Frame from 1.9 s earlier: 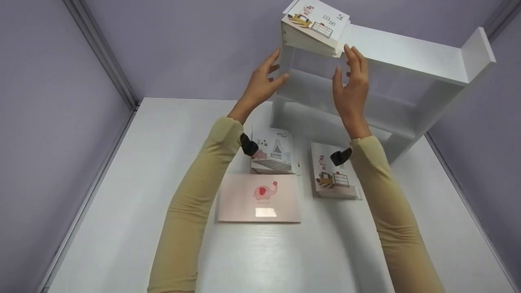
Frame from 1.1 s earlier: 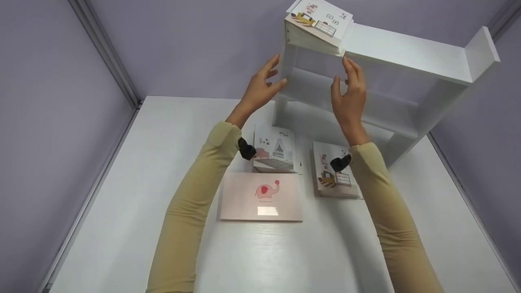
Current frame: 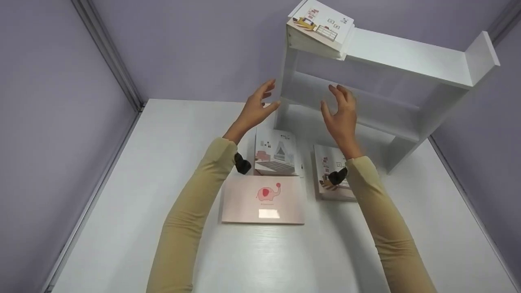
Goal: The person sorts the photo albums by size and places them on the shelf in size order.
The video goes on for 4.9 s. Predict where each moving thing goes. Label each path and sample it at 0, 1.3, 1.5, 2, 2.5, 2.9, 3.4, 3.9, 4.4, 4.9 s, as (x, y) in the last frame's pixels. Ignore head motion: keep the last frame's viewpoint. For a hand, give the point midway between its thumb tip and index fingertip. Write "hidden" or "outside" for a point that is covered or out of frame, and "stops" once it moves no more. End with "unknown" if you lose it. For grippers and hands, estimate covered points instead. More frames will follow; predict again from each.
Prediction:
left hand: (278, 91) (274, 106) (273, 108) (272, 111) (269, 115) (268, 120) (266, 126) (266, 131) (262, 137) (261, 143)
right hand: (325, 94) (318, 111) (317, 113) (317, 115) (313, 120) (311, 123) (307, 127) (303, 132) (299, 138) (295, 144)

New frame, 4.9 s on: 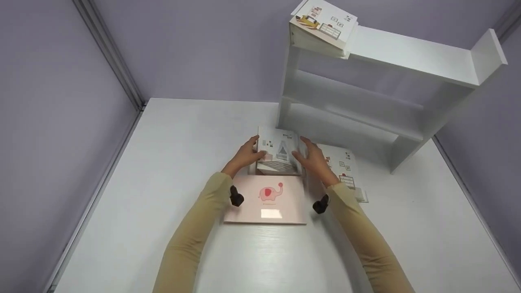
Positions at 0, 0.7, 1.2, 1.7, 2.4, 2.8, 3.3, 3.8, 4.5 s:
right hand: (297, 143) (295, 147) (295, 147) (293, 150) (294, 150) (296, 149) (292, 152) stops

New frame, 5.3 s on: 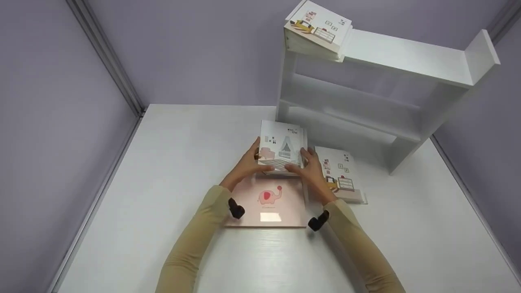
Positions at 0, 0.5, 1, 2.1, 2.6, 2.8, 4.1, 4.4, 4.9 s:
stack of white photo albums with tent illustration: (282, 146) (284, 145) (287, 144) (292, 141) (294, 140) (294, 140) (301, 135) stops
left hand: (268, 151) (269, 150) (271, 149) (275, 148) (277, 147) (278, 146) (285, 144) stops
right hand: (295, 155) (296, 154) (299, 153) (304, 152) (306, 152) (307, 152) (314, 150) stops

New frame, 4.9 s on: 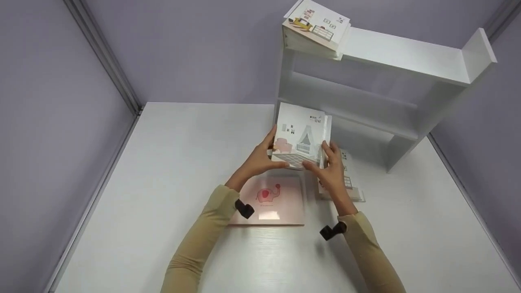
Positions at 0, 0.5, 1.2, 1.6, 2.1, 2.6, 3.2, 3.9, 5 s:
stack of white photo albums with tent illustration: (300, 135) (305, 134) (309, 129) (311, 128) (312, 127) (315, 126) (320, 124) (324, 122) (331, 117)
left hand: (283, 144) (285, 142) (289, 138) (289, 137) (290, 137) (292, 137) (295, 135) (298, 133) (301, 129)

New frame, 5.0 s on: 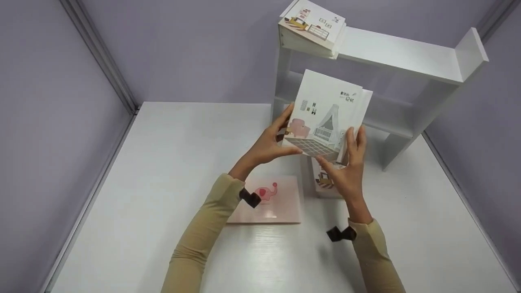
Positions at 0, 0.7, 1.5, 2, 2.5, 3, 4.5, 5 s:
stack of white photo albums with tent illustration: (327, 116) (334, 111) (341, 103) (344, 95) (346, 94) (350, 90) (358, 81) (360, 75)
left hand: (297, 127) (302, 122) (307, 114) (311, 108) (314, 105) (317, 101) (327, 94) (328, 87)
right hand: (334, 143) (339, 140) (345, 133) (348, 127) (350, 123) (355, 121) (370, 108) (371, 101)

